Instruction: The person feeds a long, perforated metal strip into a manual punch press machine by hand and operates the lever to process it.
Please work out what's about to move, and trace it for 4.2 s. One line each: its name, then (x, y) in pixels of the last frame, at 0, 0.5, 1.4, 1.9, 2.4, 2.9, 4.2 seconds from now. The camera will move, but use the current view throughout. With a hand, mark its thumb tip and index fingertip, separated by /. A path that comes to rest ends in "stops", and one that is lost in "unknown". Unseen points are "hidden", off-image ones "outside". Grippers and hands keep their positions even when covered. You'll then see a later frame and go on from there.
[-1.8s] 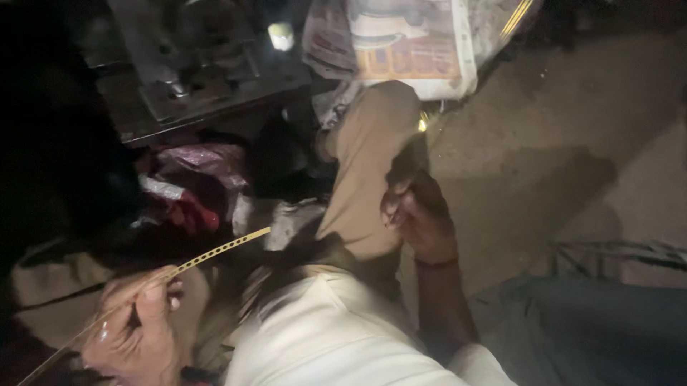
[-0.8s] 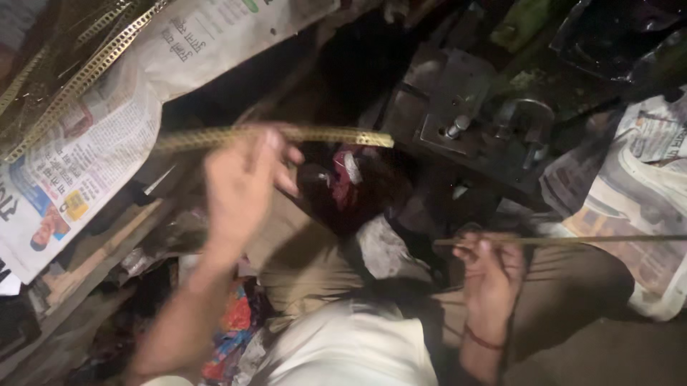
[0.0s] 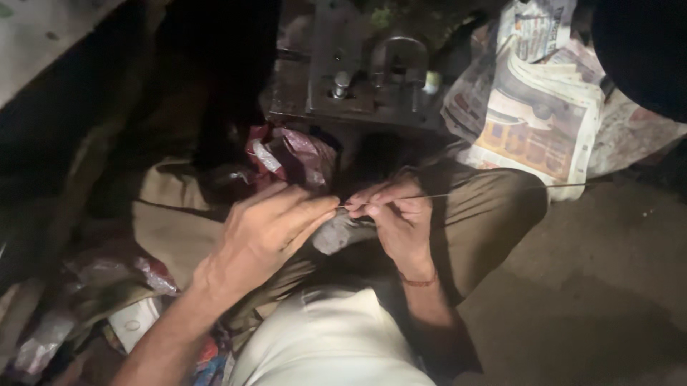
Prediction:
long thin brass strip: (472, 192) (473, 199) (495, 107) (479, 74) (465, 73) (454, 77) (464, 78)
left hand: (329, 219)/(331, 199) (339, 203)/(336, 193) (304, 203)/(298, 200) (304, 195)/(304, 200) (302, 186)/(304, 195) (303, 187)/(305, 195) (308, 190)/(310, 197)
right hand: (371, 205)/(378, 199) (490, 194)/(483, 188) (482, 95)/(476, 88) (482, 54)/(468, 58) (485, 66)/(465, 68) (479, 74)/(468, 72) (486, 69)/(468, 74)

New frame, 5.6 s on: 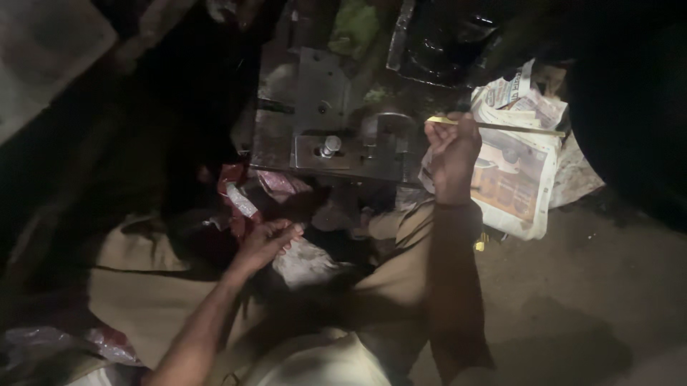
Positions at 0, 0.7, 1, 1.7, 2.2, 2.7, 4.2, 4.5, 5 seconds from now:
long thin brass strip: (451, 122) (451, 122) (449, 123) (441, 121) (436, 122) (441, 122) (445, 121) stops
left hand: (296, 229)/(298, 236) (302, 232)/(301, 238) (302, 231)/(301, 240) (302, 234)/(300, 243) (302, 233)/(302, 242) (303, 234)/(303, 241) (349, 100)/(347, 111) (347, 100)/(346, 113) (340, 106)/(332, 110)
right hand: (470, 115)/(453, 117) (466, 115)/(452, 117) (465, 113)/(453, 118) (462, 119)/(446, 117) (435, 129)/(451, 116) (430, 125)/(438, 116) (470, 114)/(458, 118) (472, 114)/(457, 116) (478, 115)/(460, 116)

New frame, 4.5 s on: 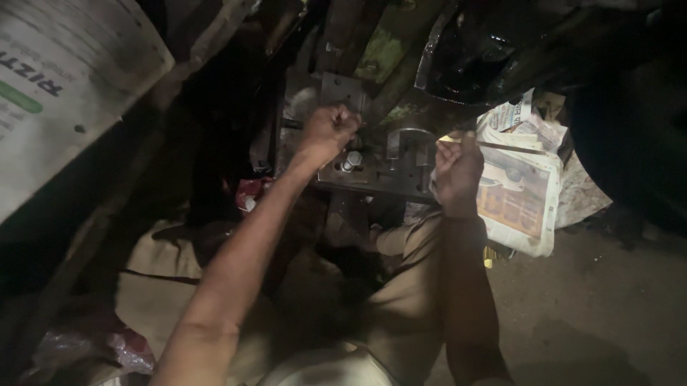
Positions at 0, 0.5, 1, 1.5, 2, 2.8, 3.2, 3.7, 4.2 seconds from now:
long thin brass strip: (449, 139) (448, 141) (443, 139) (444, 139) (446, 136) (443, 139) (445, 141) (439, 146) (438, 150)
left hand: (356, 117)/(355, 129) (349, 122)/(341, 126) (349, 120)/(342, 134) (346, 121)/(345, 135) (345, 118)/(341, 136) (347, 121)/(345, 136) (344, 121)/(344, 135) (343, 120)/(340, 131) (347, 120)/(347, 131)
right hand: (473, 132)/(458, 134) (478, 134)/(461, 134) (471, 132)/(461, 140) (471, 131)/(463, 144) (473, 134)/(469, 144) (471, 138)/(461, 141) (463, 137)/(460, 146) (470, 141)/(462, 146) (474, 148)/(459, 151)

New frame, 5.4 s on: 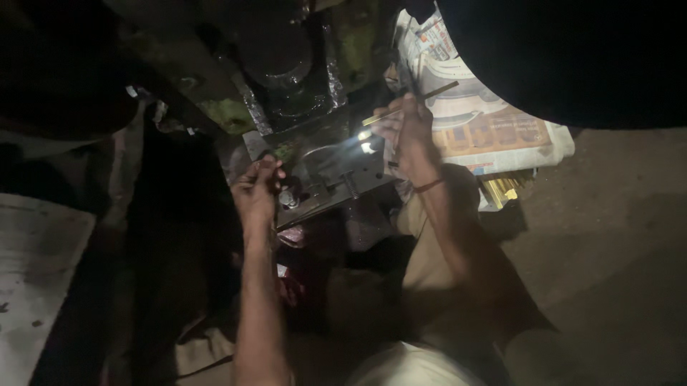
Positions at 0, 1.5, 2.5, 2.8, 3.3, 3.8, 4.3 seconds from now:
long thin brass strip: (367, 121) (368, 118) (369, 116) (366, 118) (366, 118) (360, 116) (349, 117)
left hand: (271, 158)/(277, 159) (269, 159)/(276, 164) (275, 154)/(284, 169) (271, 153)/(283, 159) (270, 159)/(280, 162) (262, 159)/(270, 164) (248, 170)/(245, 171)
right hand: (411, 95)/(394, 105) (412, 88)/(396, 99) (408, 87)/(393, 99) (409, 89)/(394, 98) (409, 90)/(396, 96) (400, 90)/(386, 99) (388, 92)/(373, 103)

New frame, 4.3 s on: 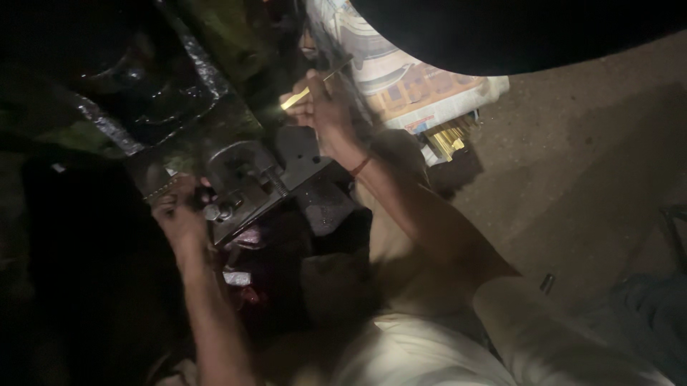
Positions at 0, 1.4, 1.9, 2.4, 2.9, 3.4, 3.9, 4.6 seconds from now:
long thin brass strip: (281, 107) (251, 126) (243, 131) (239, 130) (237, 133) (232, 137) stops
left hand: (190, 185)/(188, 186) (186, 188)/(170, 190) (183, 188)/(188, 189) (175, 188)/(181, 183) (185, 189)/(156, 193) (182, 190)/(176, 185) (186, 184)/(193, 185) (204, 178)/(208, 181)
right hand: (312, 73)/(302, 87) (312, 69)/(302, 86) (321, 66)/(307, 79) (315, 64)/(303, 79) (317, 64)/(304, 81) (324, 64)/(308, 78) (327, 61)/(313, 78) (326, 62)/(315, 78)

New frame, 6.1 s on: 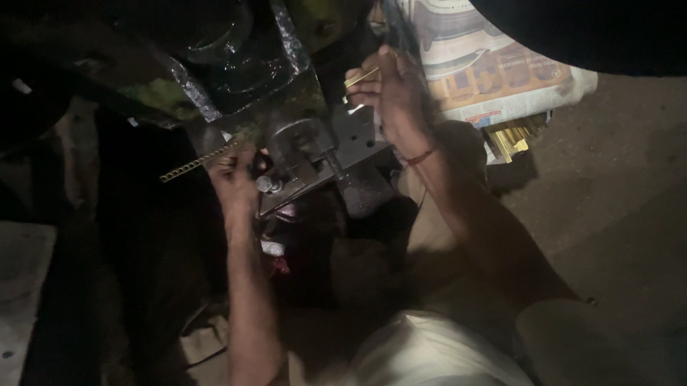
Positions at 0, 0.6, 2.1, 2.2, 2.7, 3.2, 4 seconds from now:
long thin brass strip: (270, 124) (270, 124) (262, 133) (260, 134) (260, 129) (252, 135) (248, 137)
right hand: (387, 47)/(370, 63) (392, 49)/(377, 57) (375, 59)/(364, 71) (376, 61)/(367, 69) (377, 56)/(366, 67) (373, 58)/(359, 71) (370, 65)/(359, 76)

